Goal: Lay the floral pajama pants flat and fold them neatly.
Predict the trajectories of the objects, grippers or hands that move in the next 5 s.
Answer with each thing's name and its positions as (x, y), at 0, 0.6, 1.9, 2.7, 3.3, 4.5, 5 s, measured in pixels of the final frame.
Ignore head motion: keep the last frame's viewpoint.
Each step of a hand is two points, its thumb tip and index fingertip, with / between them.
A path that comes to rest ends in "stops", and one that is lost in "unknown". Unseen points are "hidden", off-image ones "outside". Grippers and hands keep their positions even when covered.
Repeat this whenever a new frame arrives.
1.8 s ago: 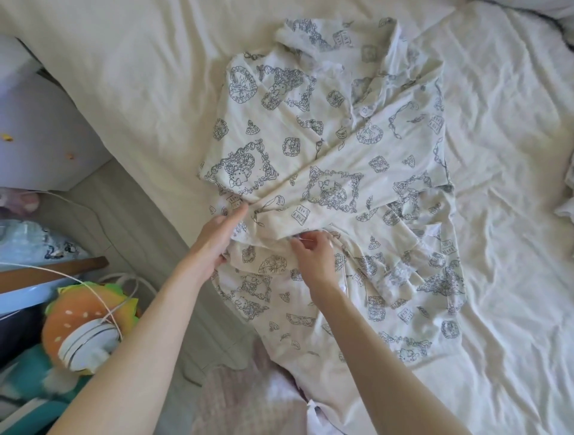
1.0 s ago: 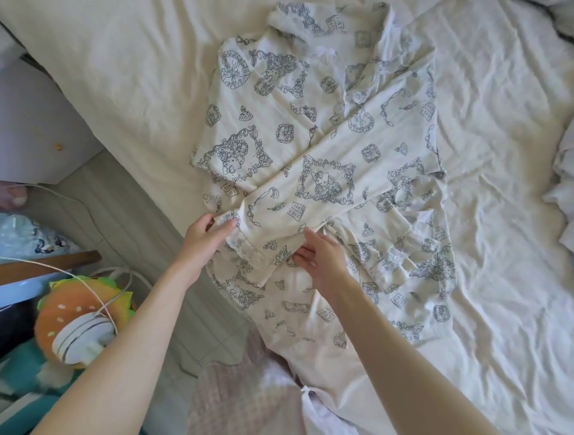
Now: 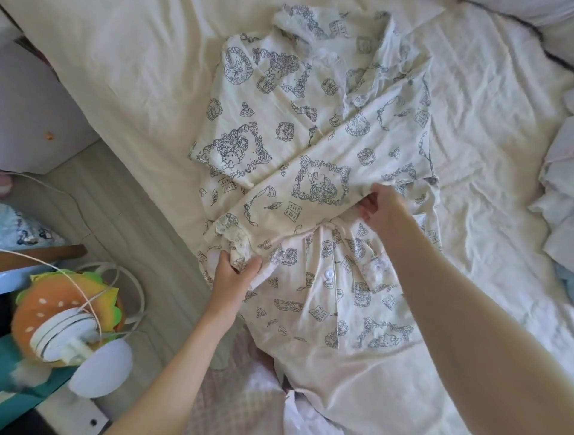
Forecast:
cream patterned pajama shirt: (320, 179) (321, 179) (323, 198) (336, 231) (357, 276) (337, 124) (329, 127)
left hand: (263, 257)/(250, 251) (219, 217)/(188, 203) (214, 326)/(215, 318) (216, 364)/(217, 356) (221, 422)/(221, 408) (217, 7)/(219, 16) (219, 192)/(238, 212)
right hand: (368, 189)/(365, 192) (320, 200)/(329, 175) (409, 313)/(432, 301) (422, 325)/(413, 319) (473, 382)/(460, 367) (477, 37)/(465, 45) (446, 196)/(433, 204)

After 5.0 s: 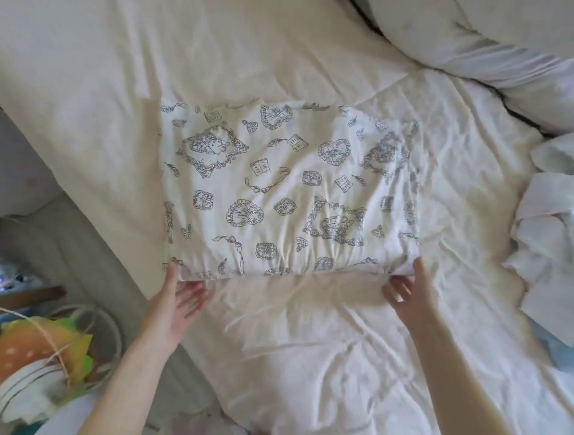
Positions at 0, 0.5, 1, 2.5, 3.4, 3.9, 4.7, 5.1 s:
cream patterned pajama shirt: (291, 191) (300, 230) (297, 232) (372, 239) (379, 233) (370, 229) (386, 319) (364, 280)
left hand: (176, 261)/(199, 277) (150, 294)/(153, 292) (169, 291)/(174, 291) (313, 309)/(353, 279) (311, 314)/(343, 282) (308, 308)/(338, 283) (319, 328)/(331, 306) (357, 272)/(361, 242)
right hand: (412, 258)/(401, 264) (440, 300)/(440, 295) (321, 306)/(324, 277) (409, 267)/(416, 262) (411, 188)/(421, 184) (402, 285)/(409, 281) (455, 345)/(459, 355) (380, 281)/(386, 252)

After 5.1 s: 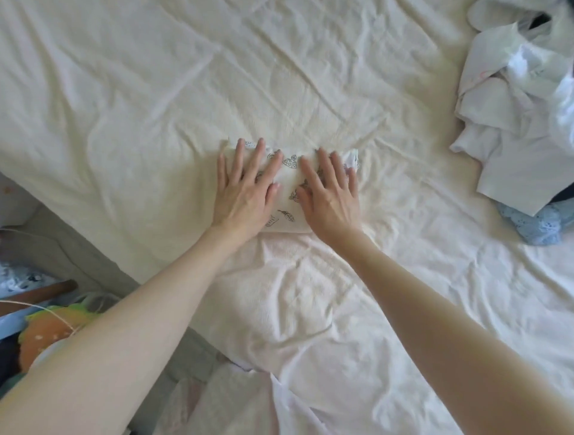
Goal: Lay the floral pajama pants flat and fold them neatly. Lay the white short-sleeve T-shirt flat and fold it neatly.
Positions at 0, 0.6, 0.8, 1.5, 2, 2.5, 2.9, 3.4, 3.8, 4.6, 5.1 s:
cream patterned pajama shirt: (287, 190) (291, 191) (288, 190) (290, 196) (316, 316) outside outside outside outside outside outside
left hand: (275, 183)/(276, 152) (277, 186)/(278, 155) (241, 174)/(225, 145) (233, 172)/(236, 176) (222, 289)/(225, 291) outside outside outside outside outside outside
right hand: (302, 186)/(305, 157) (300, 191)/(304, 164) (341, 171)/(348, 167) (338, 190)/(341, 189) (389, 299)/(390, 291) outside outside outside outside outside outside

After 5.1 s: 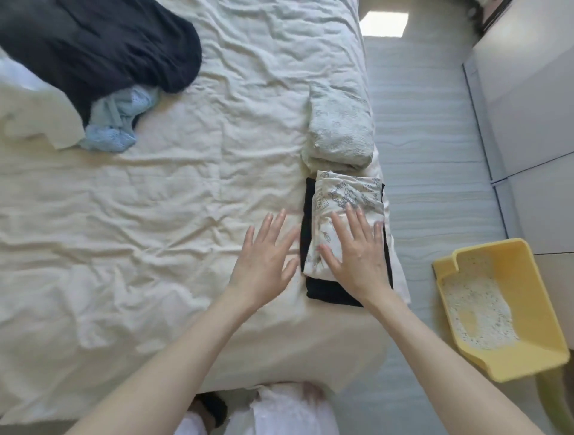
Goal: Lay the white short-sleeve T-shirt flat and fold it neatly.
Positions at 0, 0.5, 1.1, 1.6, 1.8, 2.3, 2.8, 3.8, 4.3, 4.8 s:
white T-shirt with pink lettering: (36, 108) (36, 108) (36, 108) (32, 101) (7, 102) outside hidden hidden hidden outside
left hand: (296, 255)/(297, 220) outside (13, 229)/outside (54, 216)/(36, 187) (37, 211)/(36, 190) outside unknown
right hand: (321, 245)/(332, 212) (81, 316)/(93, 264) (43, 162)/(46, 133) (25, 73)/(29, 73) outside/(2, 93) outside unknown

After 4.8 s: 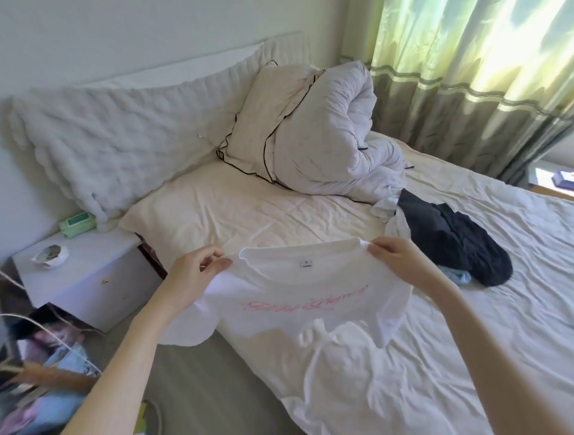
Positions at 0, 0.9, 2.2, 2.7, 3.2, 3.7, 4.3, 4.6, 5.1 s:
white T-shirt with pink lettering: (300, 318) (294, 256) (292, 277) (291, 282) (285, 273) (279, 266) (280, 269) (277, 260) (283, 271)
left hand: (231, 259)/(228, 266) (257, 211)/(251, 215) (257, 337)/(257, 335) (243, 348)/(245, 350) (240, 263)/(242, 265) (230, 265)/(233, 266) (229, 252)/(228, 256) (240, 245)/(240, 244) (251, 268)/(248, 268)
right hand: (368, 246)/(370, 262) (321, 207)/(321, 211) (347, 321)/(347, 326) (351, 325)/(351, 333) (262, 277)/(263, 266) (256, 284)/(258, 271) (246, 271)/(247, 260) (264, 256)/(266, 253) (268, 245)/(274, 244)

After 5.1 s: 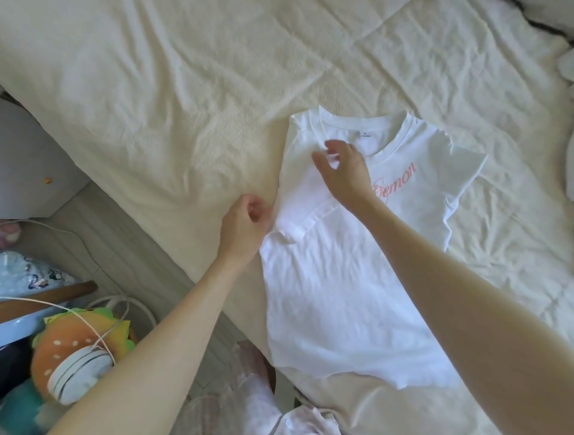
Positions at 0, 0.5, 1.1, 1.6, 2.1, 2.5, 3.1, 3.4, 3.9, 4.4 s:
left hand: (271, 206)/(263, 201) (258, 220)/(260, 233) (302, 242)/(302, 208) (343, 246)/(350, 211) (346, 188)/(356, 189) (434, 156)/(410, 171) (426, 153)/(409, 151) (407, 149)/(418, 152) (428, 154)/(417, 130) (379, 192)/(390, 178)
right hand: (315, 152)/(325, 143) (292, 128)/(293, 127) (393, 245)/(395, 231) (452, 198)/(444, 201) (412, 228)/(407, 222) (421, 240)/(423, 249) (414, 220)/(424, 227) (411, 237)/(418, 235) (430, 221)/(439, 233) (427, 238)/(440, 240)

